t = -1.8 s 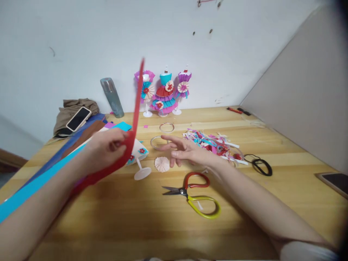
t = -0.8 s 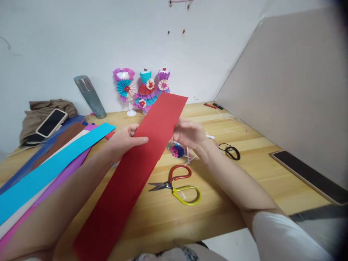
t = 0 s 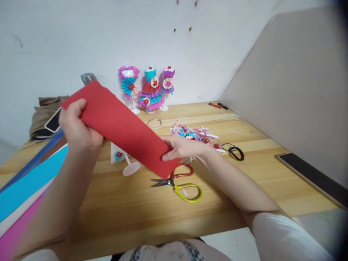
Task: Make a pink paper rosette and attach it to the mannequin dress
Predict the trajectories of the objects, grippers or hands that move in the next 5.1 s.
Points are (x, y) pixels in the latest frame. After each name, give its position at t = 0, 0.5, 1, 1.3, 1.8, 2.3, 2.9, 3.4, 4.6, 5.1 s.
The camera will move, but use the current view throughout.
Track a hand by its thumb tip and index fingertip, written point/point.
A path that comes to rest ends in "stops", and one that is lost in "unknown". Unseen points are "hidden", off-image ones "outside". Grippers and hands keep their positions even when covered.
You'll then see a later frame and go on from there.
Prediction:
long red paper strip: (121, 125) (100, 148) (104, 134) (116, 127) (128, 105) (133, 58) (133, 85) (134, 96) (131, 116) (133, 119)
scissors with red and yellow handles: (173, 183) (173, 183) (173, 183) (173, 183) (173, 183) (173, 183) (173, 183) (173, 183) (173, 183) (180, 178)
right hand: (162, 162)/(145, 146) (159, 156)/(150, 146) (170, 137)/(165, 129) (178, 125)/(177, 117) (182, 115)/(181, 106) (163, 103)/(159, 91) (163, 49)/(161, 75) (166, 75)/(158, 86) (189, 184)/(169, 172) (193, 185)/(169, 173)

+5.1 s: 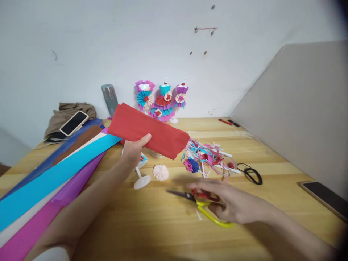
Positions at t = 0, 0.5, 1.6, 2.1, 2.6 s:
long red paper strip: (150, 130) (151, 132) (148, 125) (154, 133) (171, 156)
scissors with red and yellow handles: (196, 199) (215, 138) (207, 126) (210, 128) (200, 141)
left hand: (152, 133)/(142, 122) (154, 133)/(145, 123) (147, 129)/(142, 126) (139, 125)/(143, 127) (157, 136)/(162, 139)
right hand: (211, 209)/(184, 192) (201, 147)/(205, 137) (191, 134)/(201, 122) (199, 137)/(195, 120) (185, 149)/(179, 128)

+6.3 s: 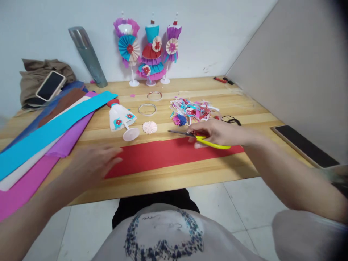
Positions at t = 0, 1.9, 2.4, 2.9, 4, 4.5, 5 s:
long red paper strip: (163, 154) (161, 160) (160, 160) (160, 159) stops
scissors with red and yellow handles: (195, 136) (181, 142) (179, 142) (178, 141) (175, 142) (174, 142) (171, 142)
right hand: (192, 144)/(191, 140) (176, 149)/(173, 142) (174, 142)/(178, 141) (179, 143)/(171, 141) (173, 146)/(167, 145) (173, 148)/(166, 145) (169, 150)/(164, 145)

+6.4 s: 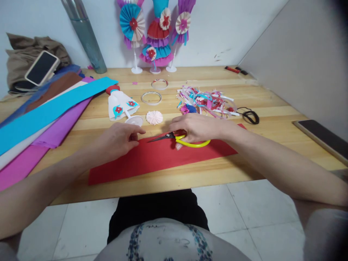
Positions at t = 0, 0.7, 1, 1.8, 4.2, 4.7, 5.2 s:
scissors with red and yellow handles: (175, 136) (175, 135) (175, 135) (171, 137) (168, 138) (167, 138) hidden
left hand: (136, 141)/(144, 135) (136, 142)/(144, 136) (132, 143)/(142, 136) (133, 142)/(143, 136) (129, 143)/(140, 138) stops

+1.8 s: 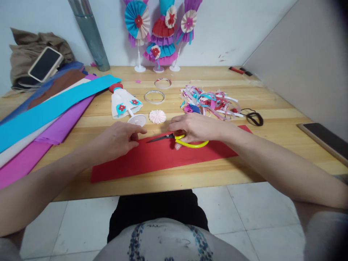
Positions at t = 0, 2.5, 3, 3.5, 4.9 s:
scissors with red and yellow handles: (174, 136) (171, 137) (170, 137) hidden (166, 138)
left hand: (136, 141)/(146, 135) (132, 141)/(143, 136) (132, 142)/(142, 138) (131, 143)/(142, 137) (127, 144)/(140, 136)
right hand: (168, 146)/(170, 140) (164, 148)/(158, 139) (163, 148)/(157, 139) unknown

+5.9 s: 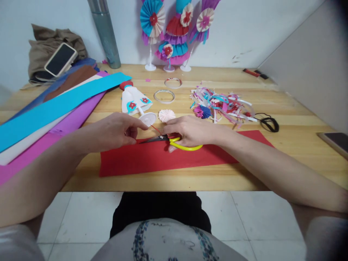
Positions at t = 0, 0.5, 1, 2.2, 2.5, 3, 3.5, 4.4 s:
scissors with red and yellow handles: (168, 138) (168, 138) (168, 138) (163, 138) (162, 139) (159, 140) (158, 139) (158, 137)
left hand: (133, 140)/(148, 133) (132, 141)/(145, 134) (129, 138)/(142, 132) (128, 137)/(142, 132) (126, 138)/(140, 134) (125, 138)/(139, 133) (117, 140)/(140, 130) (117, 141)/(141, 131)
right hand: (164, 149)/(166, 141) (162, 150)/(166, 142) (164, 148)/(161, 141) (158, 149)/(161, 144) (158, 152)/(161, 144) (155, 151)/(156, 144) (153, 150)/(154, 143) (153, 152)/(158, 143)

